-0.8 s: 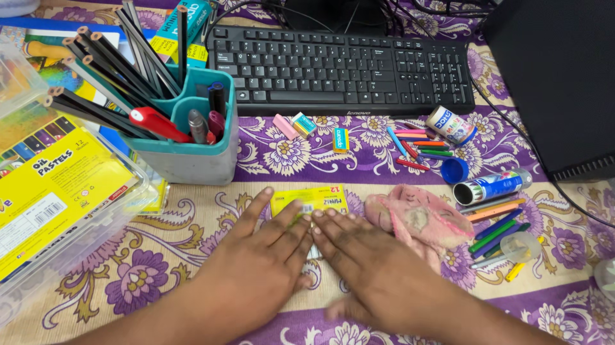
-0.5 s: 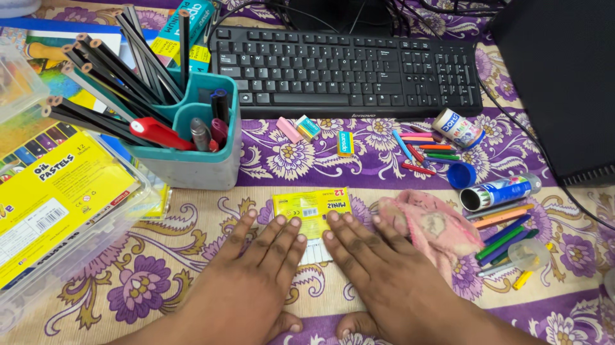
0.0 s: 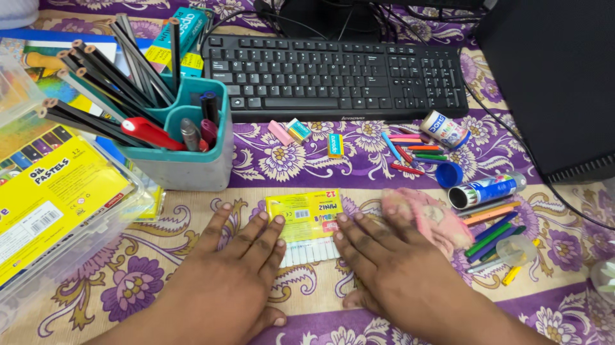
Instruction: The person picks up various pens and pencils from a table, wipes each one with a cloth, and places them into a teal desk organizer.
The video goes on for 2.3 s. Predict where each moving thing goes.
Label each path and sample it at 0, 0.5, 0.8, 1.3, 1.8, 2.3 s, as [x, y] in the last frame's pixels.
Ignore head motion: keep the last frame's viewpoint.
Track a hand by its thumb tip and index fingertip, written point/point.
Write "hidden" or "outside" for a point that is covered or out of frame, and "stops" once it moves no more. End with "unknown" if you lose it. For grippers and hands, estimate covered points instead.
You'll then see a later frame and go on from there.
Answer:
yellow crayon pack: [307, 226] [307, 226] [307, 226] [307, 226] [314, 238] [311, 241]
left hand: [279, 323]/[275, 245] [297, 298]/[294, 238] [302, 304]/[301, 233] [278, 306]/[273, 234] [277, 288]/[261, 241] [294, 270]/[288, 194]
right hand: [349, 295]/[342, 236] [341, 277]/[332, 230] [331, 289]/[325, 232] [348, 270]/[343, 231] [357, 257]/[353, 226] [348, 257]/[340, 201]

